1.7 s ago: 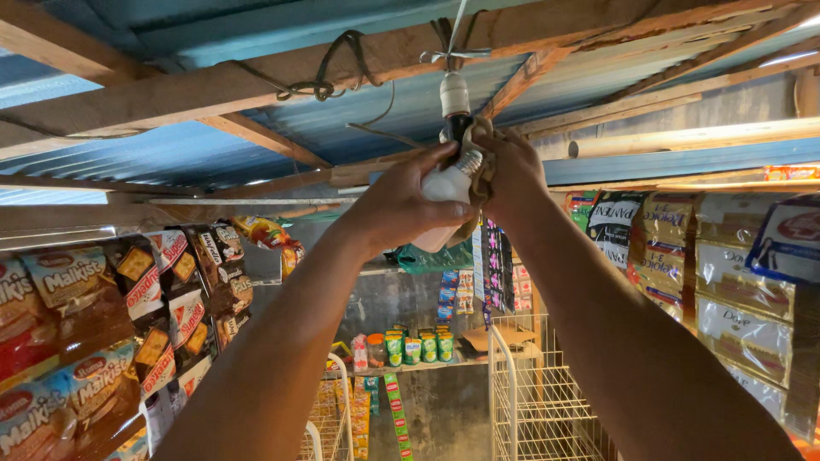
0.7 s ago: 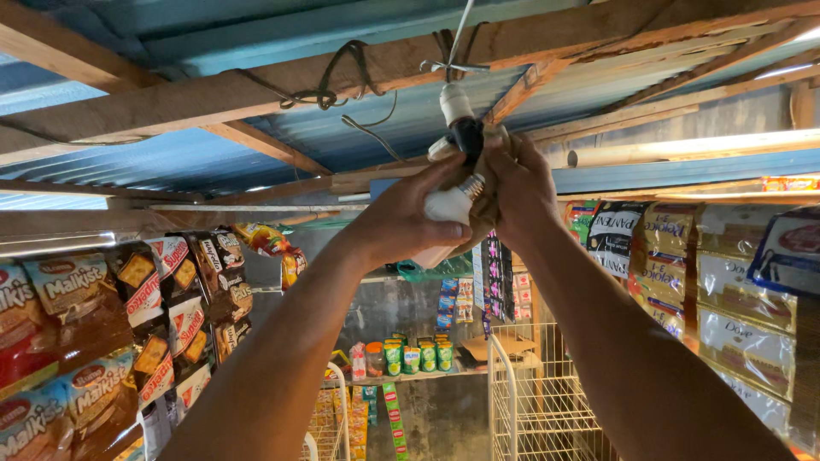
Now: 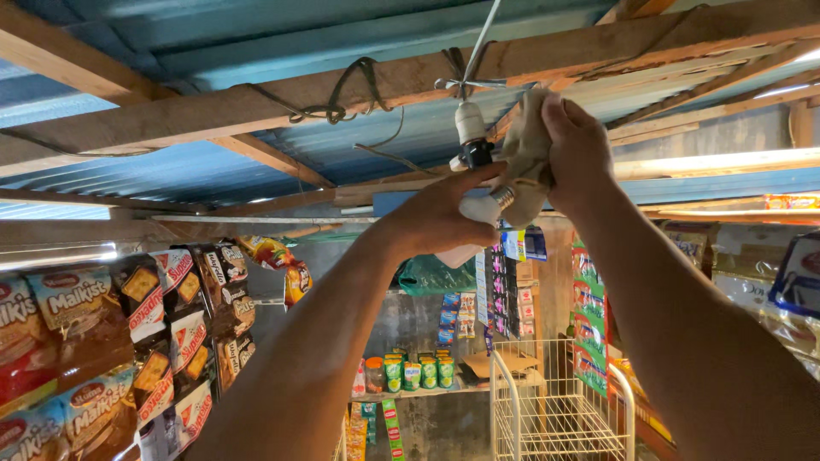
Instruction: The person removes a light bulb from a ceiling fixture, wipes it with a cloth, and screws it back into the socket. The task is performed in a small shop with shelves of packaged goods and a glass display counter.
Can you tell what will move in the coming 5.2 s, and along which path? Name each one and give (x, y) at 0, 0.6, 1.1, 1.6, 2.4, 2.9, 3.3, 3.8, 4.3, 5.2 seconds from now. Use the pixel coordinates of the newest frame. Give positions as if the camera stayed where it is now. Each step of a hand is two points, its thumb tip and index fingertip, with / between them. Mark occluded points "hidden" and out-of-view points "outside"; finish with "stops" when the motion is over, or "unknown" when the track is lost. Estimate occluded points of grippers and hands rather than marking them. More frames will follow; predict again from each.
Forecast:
white LED light bulb: (475, 215) (465, 208) (458, 207) (451, 206) (461, 202) (484, 197) (493, 196) (491, 200) (454, 191) (440, 185)
brown wiping cloth: (525, 160) (477, 142) (504, 134) (487, 159) (495, 130) (455, 142) (413, 166) (510, 107) (461, 244) (468, 220)
black and white lamp socket: (473, 137) (467, 145) (469, 137) (462, 137) (458, 133) (461, 132) (464, 132) (468, 131) (456, 123) (451, 117)
left hand: (494, 243)/(503, 166) (483, 233)/(491, 173) (478, 235)/(492, 168) (466, 234)/(477, 180) (479, 232)/(477, 175) (491, 236)/(488, 172) (499, 232)/(487, 185) (510, 223)/(494, 145) (475, 179)/(480, 153) (455, 171)/(464, 145)
right hand: (555, 94)/(532, 104) (471, 115)/(486, 108) (514, 84)/(513, 83) (487, 129)/(497, 130) (506, 103)/(516, 97) (469, 117)/(451, 118) (412, 151)/(414, 135) (545, 81)/(538, 64) (459, 197)/(477, 159) (474, 174)/(467, 155)

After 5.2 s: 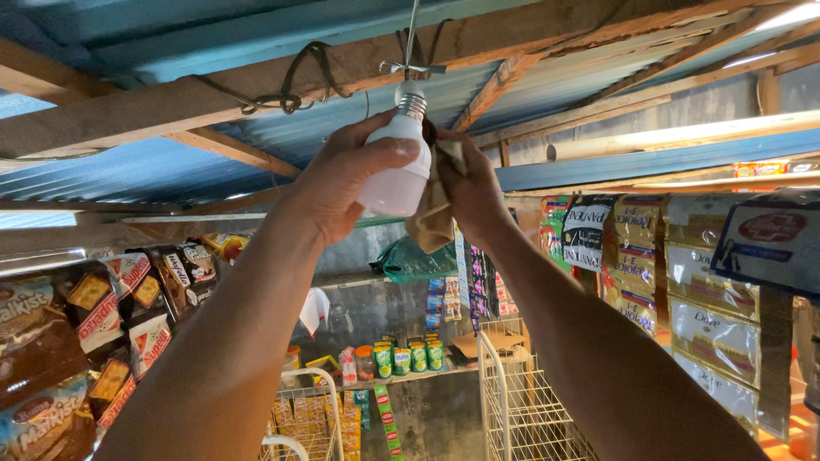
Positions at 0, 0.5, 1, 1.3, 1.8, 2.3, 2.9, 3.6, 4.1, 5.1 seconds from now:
white LED light bulb: (396, 166) (392, 172) (387, 184) (394, 200) (400, 232) (396, 282) (411, 290) (419, 292) (450, 284) (486, 216)
brown wiping cloth: (434, 202) (442, 203) (437, 212) (436, 216) (452, 267) (444, 302) (399, 345) (370, 356) (366, 360) (384, 252)
black and white lamp socket: (410, 93) (408, 97) (403, 108) (405, 121) (405, 121) (405, 121) (405, 121) (405, 121) (405, 121) (416, 115)
left hand: (409, 151)/(421, 122) (404, 160)/(416, 126) (401, 175)/(414, 140) (408, 193)/(412, 136) (415, 232)/(407, 165) (416, 279)/(402, 230) (400, 254)/(385, 262) (368, 283)/(362, 287) (381, 267)/(379, 272) (415, 199)/(444, 133)
right hand: (438, 153)/(430, 134) (455, 165)/(447, 140) (441, 179)/(439, 156) (435, 188)/(428, 156) (449, 226)/(463, 210) (444, 275)/(427, 236) (387, 333)/(415, 257) (424, 299)/(421, 266) (445, 304)/(468, 261) (481, 249)/(525, 214)

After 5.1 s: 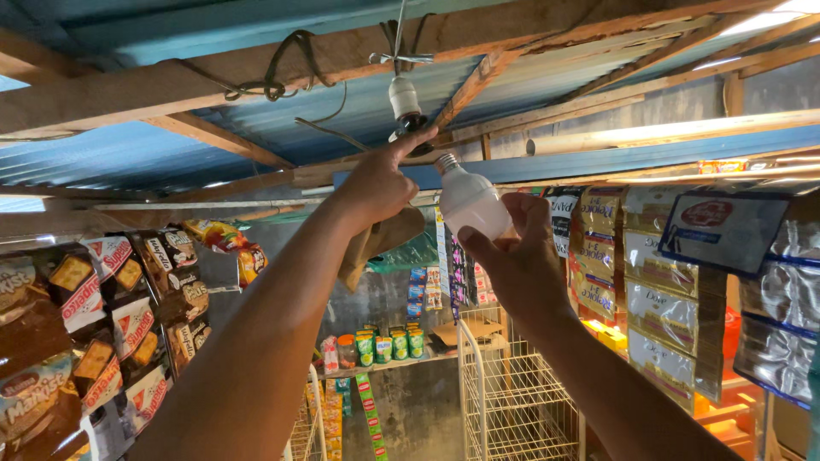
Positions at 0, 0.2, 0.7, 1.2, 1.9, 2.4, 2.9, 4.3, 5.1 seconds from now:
white LED light bulb: (471, 206) (474, 201) (457, 177) (453, 178) (448, 179) stops
left hand: (406, 191)/(433, 130) (413, 185)/(440, 119) (423, 178)/(447, 113) (423, 181)/(446, 121) (421, 181)/(444, 123) (422, 182)/(445, 125) (420, 180)/(445, 126) stops
right hand: (468, 235)/(507, 204) (468, 228)/(506, 199) (444, 200)/(491, 170) (450, 192)/(495, 174) (475, 188)/(472, 195) (480, 187)/(474, 194) (471, 191)/(476, 192) (482, 189)/(460, 195) (486, 190)/(460, 201)

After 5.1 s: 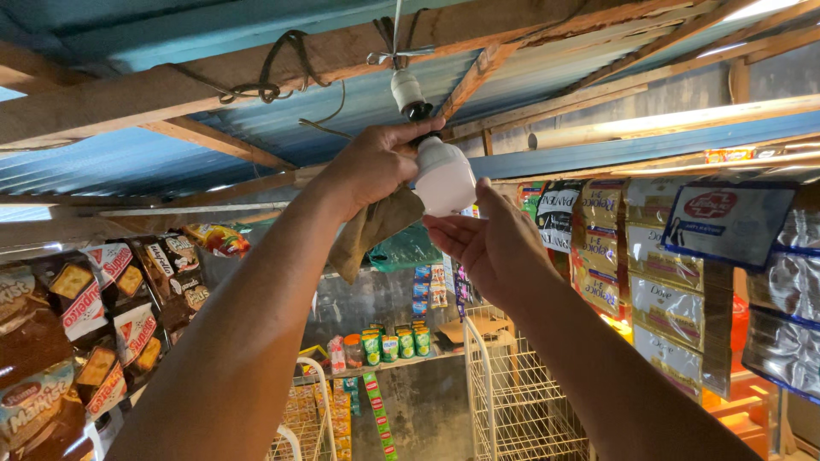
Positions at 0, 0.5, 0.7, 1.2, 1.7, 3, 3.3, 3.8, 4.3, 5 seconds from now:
white LED light bulb: (443, 178) (442, 176) (441, 176) (440, 176) (434, 177) (426, 179) (425, 180) (420, 181) stops
brown wiping cloth: (372, 228) (370, 227) (367, 227) (369, 228) (367, 229) (355, 230) (354, 232) (349, 247) (372, 323) hidden
left hand: (417, 173)/(440, 123) (421, 176)/(442, 126) (419, 176)/(441, 123) (415, 175)/(441, 125) (417, 170)/(435, 121) (398, 175)/(431, 132) (393, 176)/(425, 131) (383, 196)/(413, 127) (399, 263)/(370, 197) (417, 362)/(417, 298)
right hand: (485, 183)/(459, 195) (467, 185)/(454, 190) (478, 187)/(459, 198) (476, 187)/(455, 202) (472, 187)/(449, 194) (463, 186)/(444, 201) (459, 187)/(441, 200) (451, 191)/(434, 201) (454, 209)/(441, 214) (433, 333)/(443, 294)

